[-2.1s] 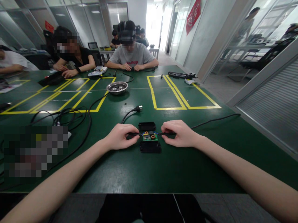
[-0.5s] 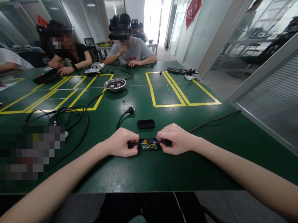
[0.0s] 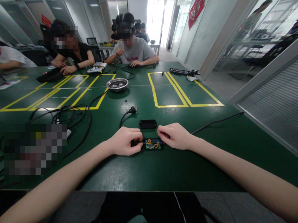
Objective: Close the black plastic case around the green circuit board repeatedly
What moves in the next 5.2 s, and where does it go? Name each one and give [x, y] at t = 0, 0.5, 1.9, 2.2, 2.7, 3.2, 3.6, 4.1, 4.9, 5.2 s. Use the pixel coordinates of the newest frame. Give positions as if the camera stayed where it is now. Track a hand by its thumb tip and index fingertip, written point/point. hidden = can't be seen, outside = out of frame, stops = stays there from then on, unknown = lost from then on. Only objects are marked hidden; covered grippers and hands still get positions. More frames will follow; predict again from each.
black plastic case top half: [148, 124] [148, 124] [149, 129] [150, 130] [150, 129] [151, 132] [151, 131] [151, 135] stops
black plastic case bottom half: [153, 147] [153, 145] [152, 142] [152, 142] [152, 142] [152, 142] [152, 142] [152, 143] [151, 141] [151, 140]
left hand: [141, 144]/[138, 145] [143, 136]/[138, 141] [146, 147]/[144, 135] [145, 147]/[143, 135] [145, 147]/[146, 124] [145, 146]/[147, 129] [145, 147]/[146, 129] [145, 146]/[146, 133] [146, 144]/[148, 133] [147, 141]/[148, 135]
right hand: [159, 135]/[161, 139] [158, 132]/[155, 132] [156, 129]/[154, 126] [157, 129]/[156, 126] [157, 131]/[155, 126] [157, 134]/[157, 131] [157, 134]/[160, 132] [158, 141]/[160, 137] [158, 141]/[149, 134] [155, 140]/[148, 134]

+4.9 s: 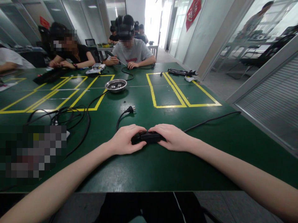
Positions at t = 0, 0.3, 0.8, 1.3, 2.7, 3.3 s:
black plastic case top half: [150, 136] [150, 136] [150, 137] [147, 137] [148, 134] [174, 104]
black plastic case bottom half: [150, 141] [150, 140] [150, 142] [148, 142] [148, 138] [173, 107]
left hand: [145, 144]/[147, 134] [146, 142]/[147, 135] [151, 145]/[148, 135] [150, 140]/[143, 144] [147, 141]/[143, 137] [144, 135]/[149, 126]
right hand: [157, 141]/[148, 135] [154, 140]/[147, 134] [151, 144]/[151, 137] [156, 136]/[146, 134] [152, 139]/[147, 131] [174, 108]/[170, 100]

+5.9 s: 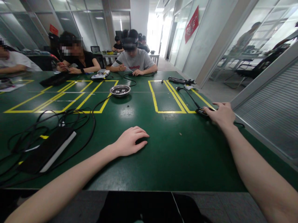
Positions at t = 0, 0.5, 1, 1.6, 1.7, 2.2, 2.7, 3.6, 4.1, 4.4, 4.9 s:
green circuit board with power cord: [202, 111] [200, 111] [198, 111] [153, 148] [156, 149] [156, 151] [153, 145] [153, 141] [154, 137] [153, 136] [152, 137]
black plastic case top half: [208, 111] [211, 113] hidden hidden hidden [150, 125] stops
black plastic case bottom half: [202, 114] [203, 114] [189, 116] [148, 150] stops
left hand: [146, 142]/[149, 139] [146, 143]/[148, 141] [146, 143]/[149, 141] [145, 141]/[141, 143] [148, 147]/[145, 143] [152, 167]/[149, 145] [135, 143]/[129, 121] [151, 149]/[152, 137] [155, 151]/[152, 131] [146, 137]/[148, 132] [144, 137]/[144, 137]
right hand: [204, 106]/[212, 105] [208, 106]/[209, 108] [190, 110]/[195, 111] [151, 160]/[147, 146] [151, 161]/[148, 146] [152, 155]/[148, 150] [150, 149]/[148, 143] [151, 143]/[149, 139] [153, 139]/[150, 132] [151, 138]/[150, 133] [155, 141]/[150, 132]

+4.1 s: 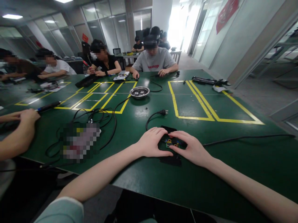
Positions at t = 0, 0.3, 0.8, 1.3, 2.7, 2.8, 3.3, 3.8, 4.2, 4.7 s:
green circuit board with power cord: [173, 143] [171, 142] [170, 142] [168, 142] [169, 150] [169, 151] [169, 151] [170, 151] [170, 151] [168, 148]
black plastic case bottom half: [170, 159] [170, 159] [170, 159] [170, 159] [170, 159] [170, 159] [178, 147] [177, 149] stops
left hand: [173, 157]/[170, 136] [164, 142]/[166, 136] [161, 141]/[161, 141] [160, 140]/[162, 141] [159, 140]/[157, 144] [159, 141]/[157, 144] [158, 140]/[162, 142] [159, 137]/[160, 138] [159, 138]/[159, 138] [158, 135]/[160, 134]
right hand: [171, 145]/[168, 137] [169, 144]/[168, 138] [173, 147]/[168, 137] [169, 146]/[166, 136] [183, 145]/[187, 153] [182, 146]/[188, 155] [182, 146]/[181, 151] [179, 141]/[179, 148] [178, 141]/[178, 147] [175, 136]/[171, 135]

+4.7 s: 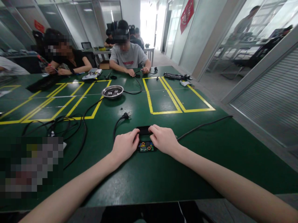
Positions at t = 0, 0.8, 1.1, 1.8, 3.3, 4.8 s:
black plastic case top half: [144, 130] [147, 136] [147, 137] [147, 137] [147, 144] [146, 146]
left hand: [137, 136]/[139, 134] [146, 154]/[141, 143] [145, 154]/[139, 142] [144, 153]/[143, 135] [147, 155]/[144, 143] [148, 154]/[143, 145]
right hand: [152, 134]/[149, 133] [152, 138]/[151, 134] [153, 138]/[151, 134] [152, 140]/[147, 137] [154, 150]/[145, 143] [149, 152]/[144, 144]

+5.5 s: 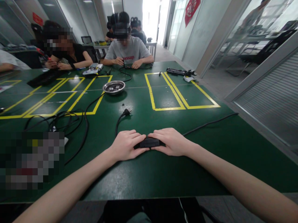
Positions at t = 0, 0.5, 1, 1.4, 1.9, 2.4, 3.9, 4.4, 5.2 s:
black plastic case top half: [149, 142] [146, 139] [147, 138] [146, 137] [147, 137] [180, 101] [203, 103] stops
black plastic case bottom half: [149, 146] [148, 144] [148, 143] [146, 141] [147, 140] [179, 104] [202, 106] [199, 108] [199, 108]
left hand: [149, 149]/[145, 141] [145, 137]/[143, 142] [149, 144]/[142, 141] [148, 143]/[143, 137] [147, 142]/[143, 139] [142, 136]/[147, 126] [143, 141]/[147, 134] [143, 141]/[148, 136] [143, 142]/[146, 139]
right hand: [151, 147]/[149, 140] [153, 140]/[144, 134] [156, 139]/[145, 134] [151, 141]/[146, 134] [149, 147]/[140, 139] [178, 106]/[180, 95] [196, 105]/[203, 101] [203, 103]/[206, 101] [196, 107]/[200, 106]

